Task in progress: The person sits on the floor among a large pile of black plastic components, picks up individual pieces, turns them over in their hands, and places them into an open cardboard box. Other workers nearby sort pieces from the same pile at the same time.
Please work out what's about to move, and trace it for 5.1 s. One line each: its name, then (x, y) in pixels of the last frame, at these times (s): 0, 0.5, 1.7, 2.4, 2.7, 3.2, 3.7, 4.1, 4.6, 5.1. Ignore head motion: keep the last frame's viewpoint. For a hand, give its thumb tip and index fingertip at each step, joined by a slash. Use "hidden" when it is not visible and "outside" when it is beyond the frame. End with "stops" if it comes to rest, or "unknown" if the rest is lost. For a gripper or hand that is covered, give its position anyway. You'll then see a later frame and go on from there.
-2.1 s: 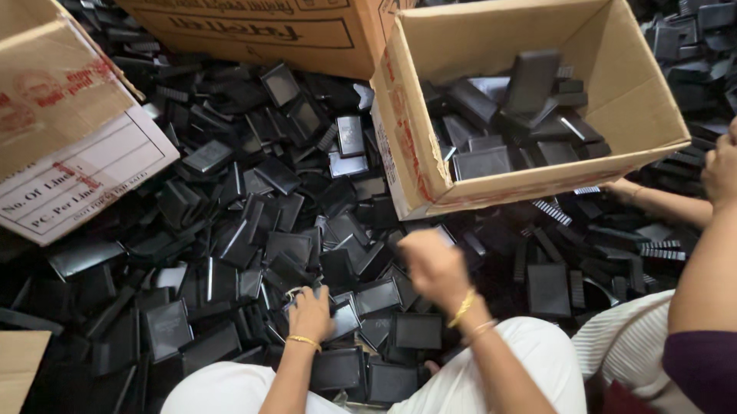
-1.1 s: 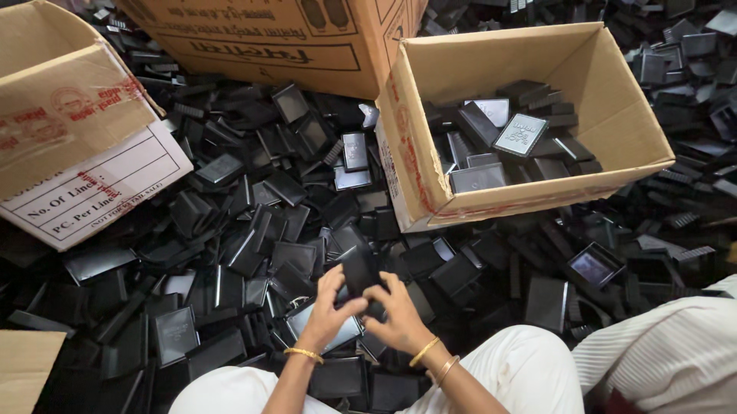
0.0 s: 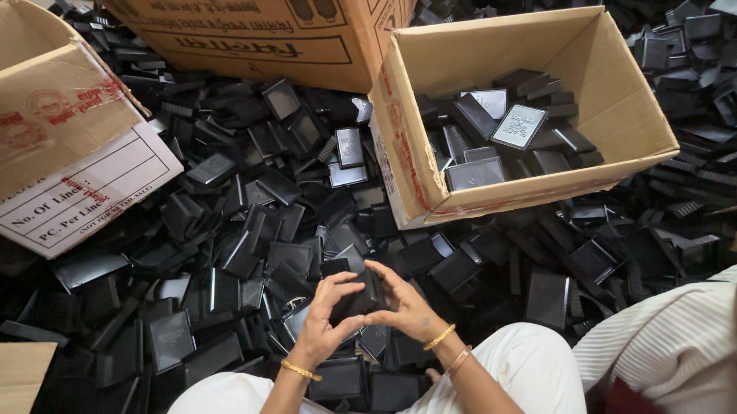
black plastic case: (362, 293) (360, 286) (499, 162) (499, 162) (499, 162) (499, 162) (499, 162) (499, 162) (499, 162) hidden
black plastic case: hidden hidden (330, 282) (307, 260) (301, 264) (306, 266) (317, 282) (353, 289) (360, 283) (477, 49)
left hand: (364, 320)/(360, 286) (347, 302)/(341, 278) (330, 302)/(310, 271) (308, 280)/(299, 273) (298, 286)/(289, 280) (303, 285)/(297, 280) (323, 300)/(309, 275) (351, 321)/(350, 288) (347, 303)/(337, 277) (339, 303)/(329, 277)
right hand: (368, 322)/(366, 264) (371, 292)/(378, 271) (444, 252)/(471, 226) (440, 281)/(456, 261) (423, 263)/(439, 236) (410, 278)/(438, 262) (364, 287)/(368, 270) (377, 316)/(379, 257) (380, 283)/(376, 258) (439, 165)/(466, 140)

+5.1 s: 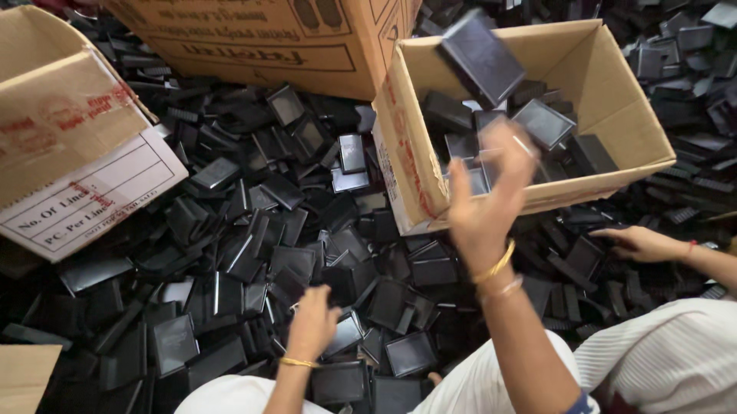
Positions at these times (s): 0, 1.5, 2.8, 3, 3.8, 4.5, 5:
black plastic case: (481, 58) (547, 131) (547, 131) (547, 131) (547, 131) hidden hidden
black plastic case: hidden (334, 283) (366, 290) (370, 283) (557, 126) stops
black plastic case: hidden hidden hidden hidden hidden (319, 308) (324, 285)
left hand: (341, 308)/(331, 283) (343, 291)/(329, 267) (365, 316)/(362, 284) (366, 309)/(356, 276) (347, 345)/(351, 300) (349, 340)/(343, 306) (340, 291)/(315, 297)
right hand: (445, 169)/(473, 145) (391, 330)/(382, 287) (379, 309)/(378, 260) (393, 276)/(389, 248) (405, 270)/(404, 251) (417, 290)/(428, 255) (422, 297)/(423, 282)

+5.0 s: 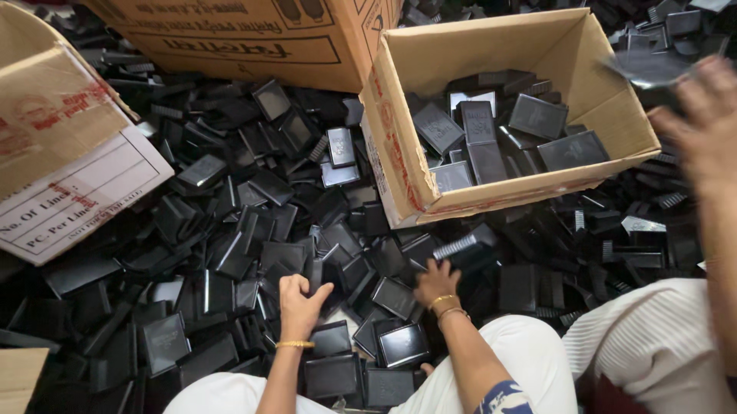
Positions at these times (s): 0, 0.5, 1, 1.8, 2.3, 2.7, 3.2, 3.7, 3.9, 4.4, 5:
black plastic case: (314, 279) (355, 291) (361, 292) (535, 117) stops
black plastic case: hidden hidden hidden hidden hidden (322, 295) (354, 277) (348, 268) (352, 274) (351, 268) (526, 107)
left hand: (331, 285)/(306, 291) (352, 314)/(345, 288) (368, 321)/(356, 286) (349, 342)/(355, 307) (343, 336)/(343, 312) (338, 314)/(333, 301) (351, 292)/(350, 274) (348, 302)/(345, 273) (351, 306)/(350, 276) (344, 286)/(335, 266) (359, 314)/(348, 286)
right hand: (414, 288)/(415, 274) (379, 319)/(378, 259) (379, 301)/(382, 248) (386, 246)/(391, 239) (388, 309)/(399, 292) (391, 311)/(402, 278) (358, 290)/(362, 254) (366, 297)/(369, 243) (368, 301)/(370, 245) (370, 280)/(367, 256) (387, 279)/(388, 262)

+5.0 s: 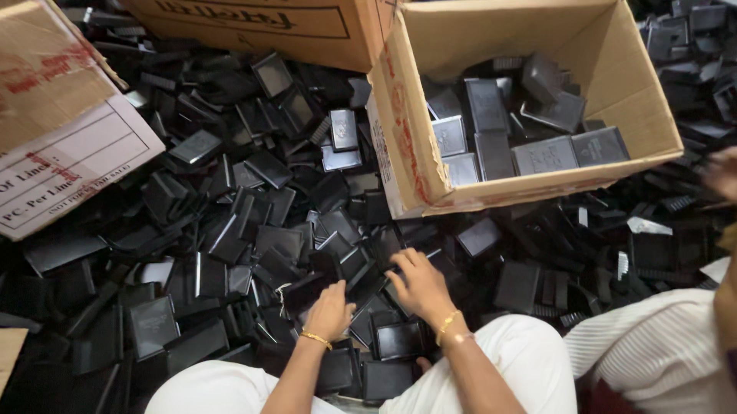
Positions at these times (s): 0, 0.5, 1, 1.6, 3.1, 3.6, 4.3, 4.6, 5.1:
black plastic case: hidden hidden (336, 247) (374, 289) (369, 285) (339, 285) (324, 308) (352, 296) (361, 274)
black plastic case half: hidden hidden (379, 266) (383, 286) (376, 285) (359, 279) (376, 297) (362, 291) (366, 276)
left hand: (354, 304)/(344, 275) (375, 308)/(363, 294) (336, 288)/(325, 258) (370, 319)/(367, 283) (370, 303)/(361, 284) (324, 284)/(326, 262) (330, 331)/(322, 270) (352, 331)/(350, 273) (361, 318)/(348, 273)
right hand: (386, 272)/(388, 254) (417, 285)/(420, 271) (411, 244)/(391, 240) (397, 277)/(383, 248) (380, 258)/(351, 265) (379, 261)/(384, 247) (383, 292)/(378, 256) (368, 307)/(360, 266) (383, 263)/(380, 240)

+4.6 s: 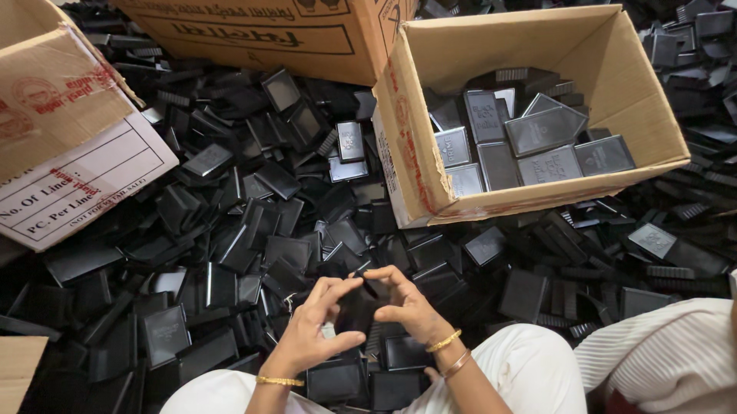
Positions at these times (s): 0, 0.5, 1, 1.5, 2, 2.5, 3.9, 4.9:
black plastic case: (359, 306) (369, 284) (357, 280) (501, 165) stops
black plastic case half: (368, 301) (372, 286) (357, 280) hidden hidden hidden hidden hidden
black plastic case: hidden hidden hidden hidden hidden (299, 260) (396, 205) (567, 129)
left hand: (359, 341)/(356, 284) (367, 328)/(354, 284) (332, 298)/(322, 275) (347, 294)/(351, 260) (331, 291)/(330, 282) (291, 279)/(284, 260) (325, 294)/(307, 262) (339, 313)/(341, 284)
right hand: (375, 317)/(367, 276) (390, 273)/(387, 250) (390, 284)/(390, 262) (396, 267)/(394, 242) (426, 277)/(429, 267) (377, 310)/(376, 262) (449, 228)/(438, 207) (404, 325)/(405, 311)

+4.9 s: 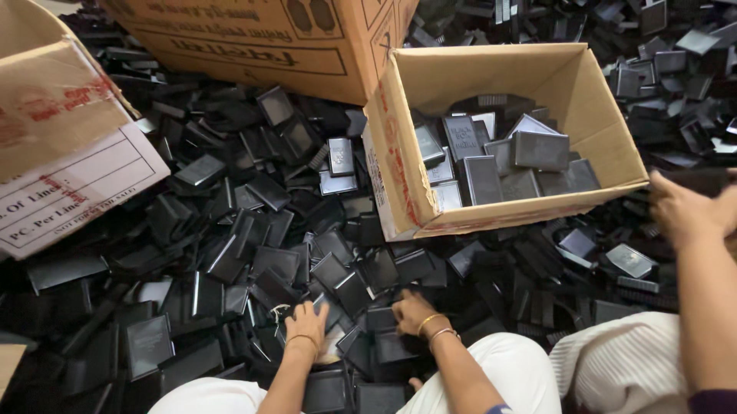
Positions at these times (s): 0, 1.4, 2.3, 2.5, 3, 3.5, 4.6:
black plastic case: hidden (351, 288) (491, 146) stops
black plastic case: hidden hidden hidden (320, 294) (346, 291) (357, 283) (515, 110)
left hand: (325, 325)/(327, 296) (344, 304)/(336, 282) (333, 362)/(339, 312) (331, 304)/(309, 284) (344, 316)/(343, 278) (361, 320)/(351, 270) outside/(346, 361)
right hand: (390, 337)/(390, 322) (372, 297)/(367, 279) (392, 335)/(369, 296) (373, 329)/(365, 282) (366, 299)/(377, 239) (384, 268)/(391, 237) (399, 270)/(394, 256)

